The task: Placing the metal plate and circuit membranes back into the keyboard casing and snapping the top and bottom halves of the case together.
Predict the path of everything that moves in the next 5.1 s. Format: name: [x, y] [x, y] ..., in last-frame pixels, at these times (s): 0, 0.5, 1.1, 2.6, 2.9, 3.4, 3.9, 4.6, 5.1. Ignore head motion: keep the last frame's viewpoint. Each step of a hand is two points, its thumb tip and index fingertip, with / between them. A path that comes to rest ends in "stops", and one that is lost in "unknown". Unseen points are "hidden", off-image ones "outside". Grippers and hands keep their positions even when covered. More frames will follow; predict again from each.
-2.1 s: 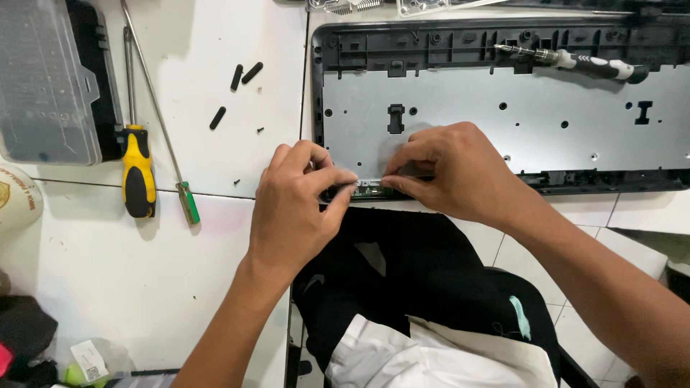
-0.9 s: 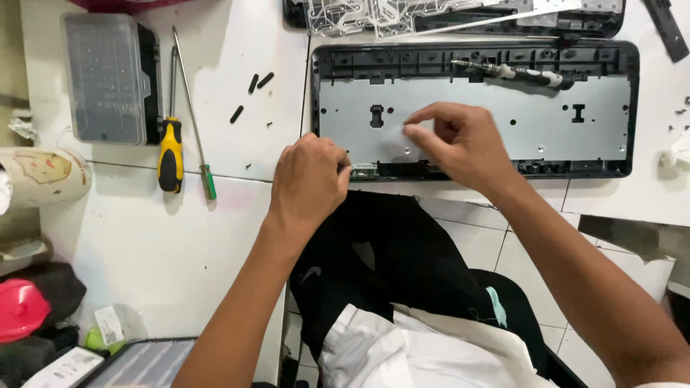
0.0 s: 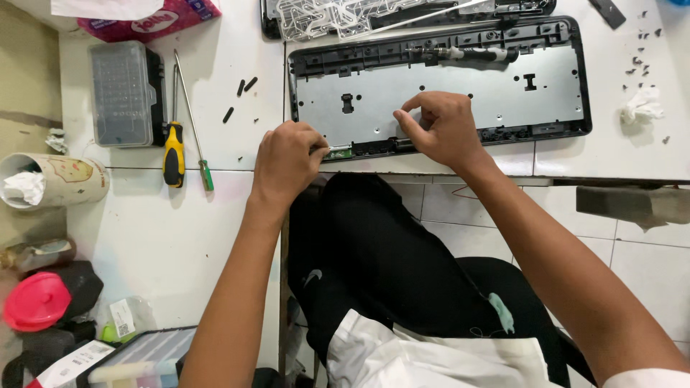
left hand: [323, 149]/[324, 146] [324, 152]/[327, 150] [325, 143]/[323, 142] [335, 155]/[332, 155] [332, 152]/[329, 159] [329, 148]/[325, 157] [335, 148]/[332, 154] [319, 153]/[320, 153] [323, 143]/[324, 139]
right hand: [398, 110]/[400, 111] [398, 108]/[402, 112] [397, 109]/[401, 111] [396, 116]/[400, 120] [397, 117]/[399, 121] [396, 119]/[399, 121] [391, 120]/[395, 120] [359, 147]/[354, 144] [353, 140]/[348, 135]

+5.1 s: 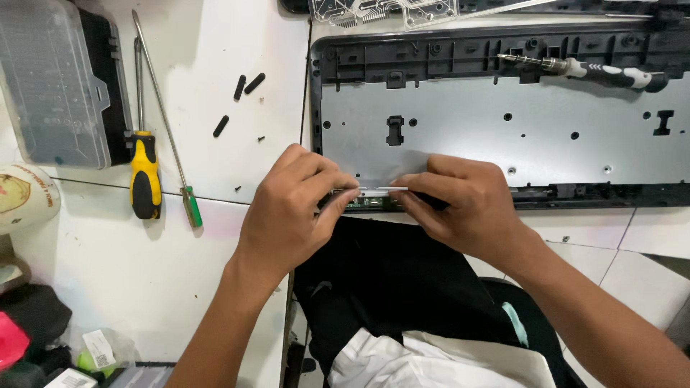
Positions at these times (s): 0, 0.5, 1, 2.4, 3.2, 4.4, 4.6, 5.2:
thin metal strip with holes: [377, 189] [363, 161] [360, 157] [355, 163] [359, 168] stops
left hand: [356, 189]/[358, 184] [343, 178]/[344, 167] [341, 172]/[345, 167] [348, 192]/[343, 169] [326, 168]/[335, 151] [437, 255]/[429, 258] [433, 255]/[427, 264] [404, 230]/[396, 234]
right hand: [399, 189]/[392, 182] [399, 187]/[397, 180] [398, 185]/[398, 178] [390, 189]/[398, 187] [466, 149]/[454, 99] [435, 252]/[440, 188] [438, 259]/[438, 198] [461, 256]/[459, 253]

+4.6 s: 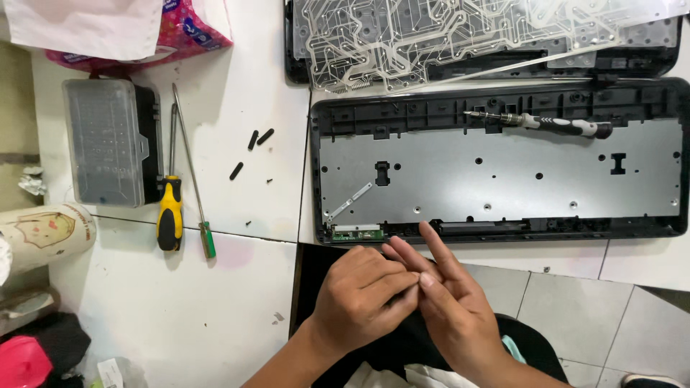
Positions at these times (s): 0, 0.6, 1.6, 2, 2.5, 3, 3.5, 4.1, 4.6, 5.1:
thin metal strip with holes: [351, 199] [351, 199] [384, 226] [381, 230] [357, 226] [353, 225] [359, 224] stops
left hand: [415, 273]/[410, 282] [390, 252]/[383, 256] [363, 226]/[369, 233] [366, 231]/[371, 234] [323, 198]/[317, 190] [333, 217]/[323, 192] [347, 230]/[349, 224] [352, 228]/[352, 229] stops
right hand: [424, 280]/[424, 226] [446, 278]/[444, 275] [404, 232]/[395, 215] [405, 233]/[397, 225] [386, 232]/[381, 224] [383, 231]/[377, 221] [385, 229]/[379, 222] [384, 230]/[379, 225] [387, 228]/[379, 225] [426, 212]/[397, 195]

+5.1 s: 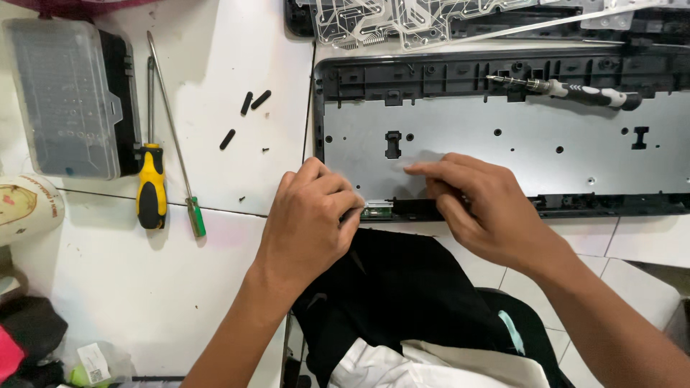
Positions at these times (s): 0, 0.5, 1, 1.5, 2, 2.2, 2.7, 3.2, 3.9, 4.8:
left hand: [357, 207]/[359, 210] [360, 207]/[357, 209] [354, 206]/[357, 212] [356, 206]/[357, 212] [355, 204]/[356, 210] [356, 205]/[356, 210] [360, 207]/[359, 204] [356, 209]/[354, 200] [349, 203]/[345, 203] [349, 200]/[344, 200]
right hand: [440, 190]/[409, 171] [431, 193]/[423, 184] [453, 171]/[430, 159] [407, 201]/[400, 195] [401, 207]/[393, 206] [400, 210]/[390, 206] [401, 204]/[397, 200] [399, 206]/[396, 200] [398, 207]/[393, 199] [395, 209]/[389, 201]

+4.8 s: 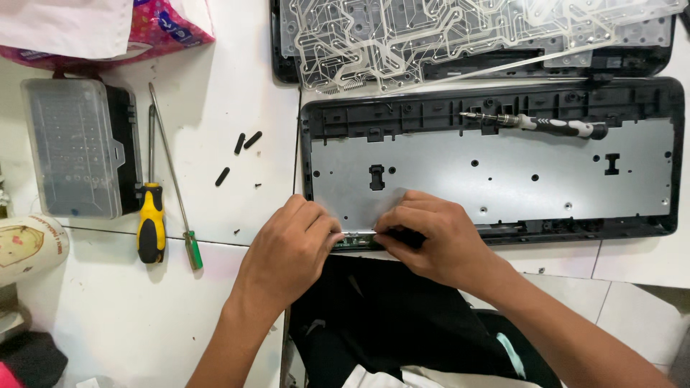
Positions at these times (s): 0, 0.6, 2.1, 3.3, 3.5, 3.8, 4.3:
thin metal strip with holes: [357, 232] [573, 178] [687, 183] outside outside outside outside
left hand: [338, 231]/[333, 230] [283, 182]/[290, 177] [297, 164]/[300, 165] [300, 171]/[303, 172] [296, 172]/[299, 173] [293, 168]/[297, 169] [320, 189]/[308, 181]
right hand: [381, 239]/[374, 232] [591, 205]/[608, 196] outside outside outside outside outside

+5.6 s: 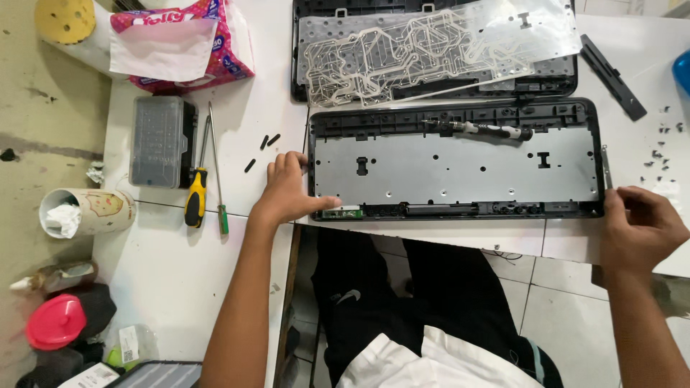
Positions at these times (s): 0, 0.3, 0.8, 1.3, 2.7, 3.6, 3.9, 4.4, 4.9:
thin metal strip with holes: [607, 168] [606, 171] hidden hidden [344, 204] [583, 190] [576, 187] [629, 188] [616, 191]
left hand: [339, 202]/[307, 165] [342, 158]/[322, 134] [327, 129]/[324, 139] [329, 127]/[326, 136] [336, 163]/[338, 143] [331, 194]/[350, 161] [316, 195]/[347, 165] [326, 198]/[349, 163] [341, 182]/[350, 155]

